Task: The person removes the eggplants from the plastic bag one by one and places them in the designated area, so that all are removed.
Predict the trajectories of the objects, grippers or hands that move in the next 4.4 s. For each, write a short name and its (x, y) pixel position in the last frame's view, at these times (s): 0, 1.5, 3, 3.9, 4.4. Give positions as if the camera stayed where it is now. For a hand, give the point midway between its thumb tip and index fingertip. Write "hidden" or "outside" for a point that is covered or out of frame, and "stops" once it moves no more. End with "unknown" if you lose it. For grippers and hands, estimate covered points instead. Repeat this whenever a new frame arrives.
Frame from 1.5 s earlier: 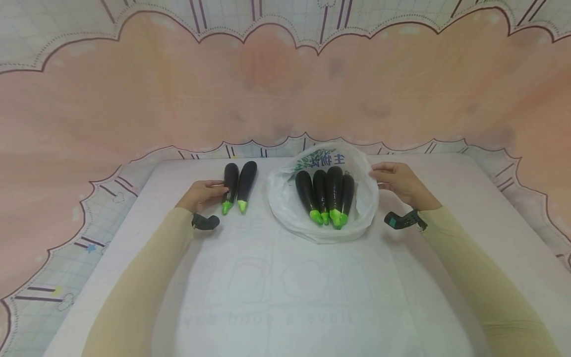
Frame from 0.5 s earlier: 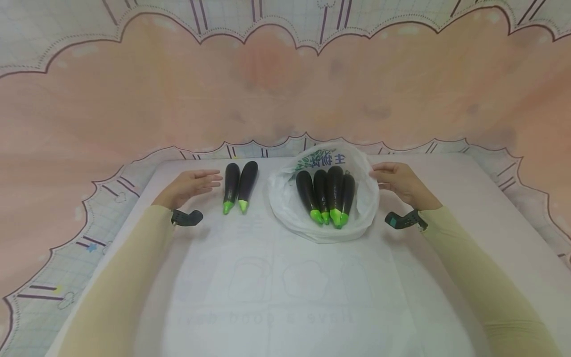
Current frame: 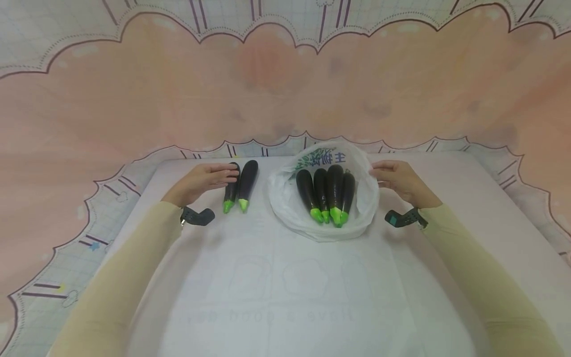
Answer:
left hand: (228, 171) (282, 184) (296, 189) (300, 189) (302, 189)

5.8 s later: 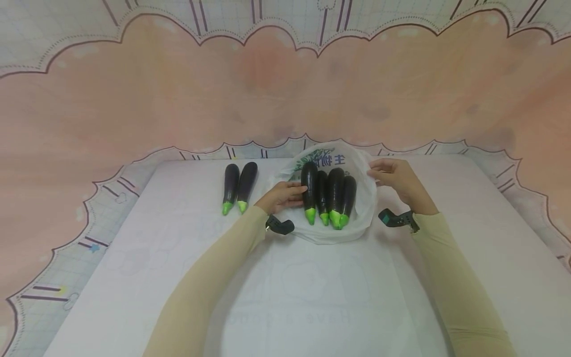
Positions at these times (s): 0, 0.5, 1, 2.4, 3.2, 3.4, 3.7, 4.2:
dark purple eggplant with green stem: (309, 191) (307, 185) (301, 178) (261, 166) (231, 165) (223, 165) (213, 166) (207, 172)
left hand: (299, 187) (296, 182) (290, 177) (251, 165) (221, 162) (214, 163) (204, 164) (200, 169)

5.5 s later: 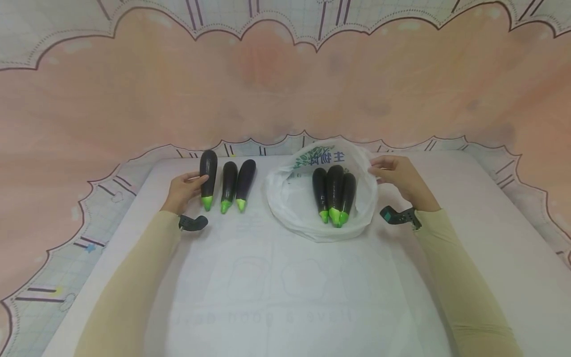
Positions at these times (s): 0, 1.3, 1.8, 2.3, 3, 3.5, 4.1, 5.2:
left hand: (198, 174) (202, 181) (202, 183) (202, 184) (194, 180) (200, 179) (224, 175) (276, 177)

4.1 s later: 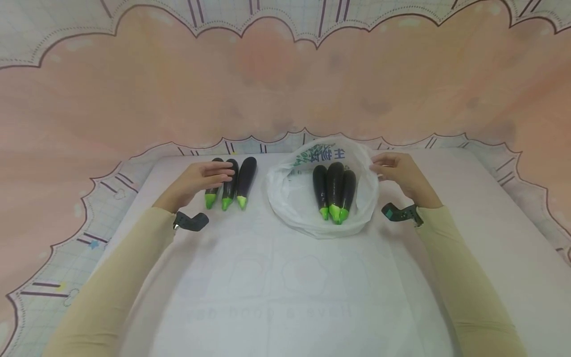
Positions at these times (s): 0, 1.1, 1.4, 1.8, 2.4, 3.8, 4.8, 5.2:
left hand: (224, 172) (276, 174) (286, 174) (297, 172) (305, 176) (310, 182) stops

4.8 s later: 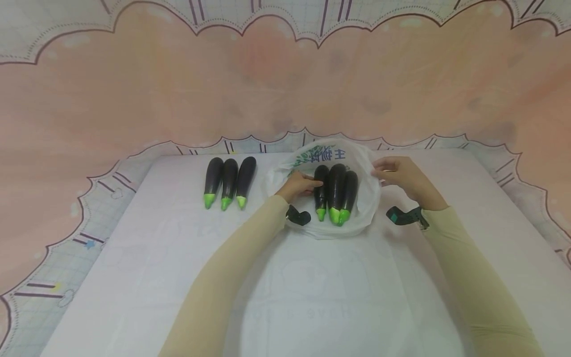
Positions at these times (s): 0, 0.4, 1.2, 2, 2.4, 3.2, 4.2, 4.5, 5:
dark purple eggplant with green stem: (321, 191) (319, 192) (319, 192) (314, 189) (314, 185) (311, 180) (284, 172) (272, 169) (248, 168)
left hand: (312, 183) (311, 183) (312, 184) (308, 182) (305, 178) (302, 172) (275, 165) (262, 164) (238, 162)

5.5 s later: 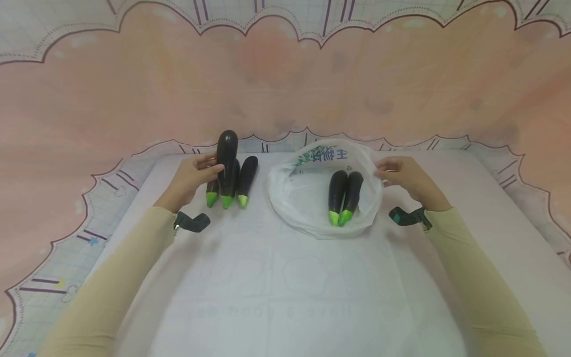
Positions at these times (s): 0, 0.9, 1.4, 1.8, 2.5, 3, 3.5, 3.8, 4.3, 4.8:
dark purple eggplant with green stem: (227, 165) (200, 172) (198, 175) (198, 176) (195, 177) (195, 179) (199, 179) stops
left hand: (216, 159) (191, 165) (188, 167) (190, 168) (186, 168) (185, 171) (189, 172) (190, 172) stops

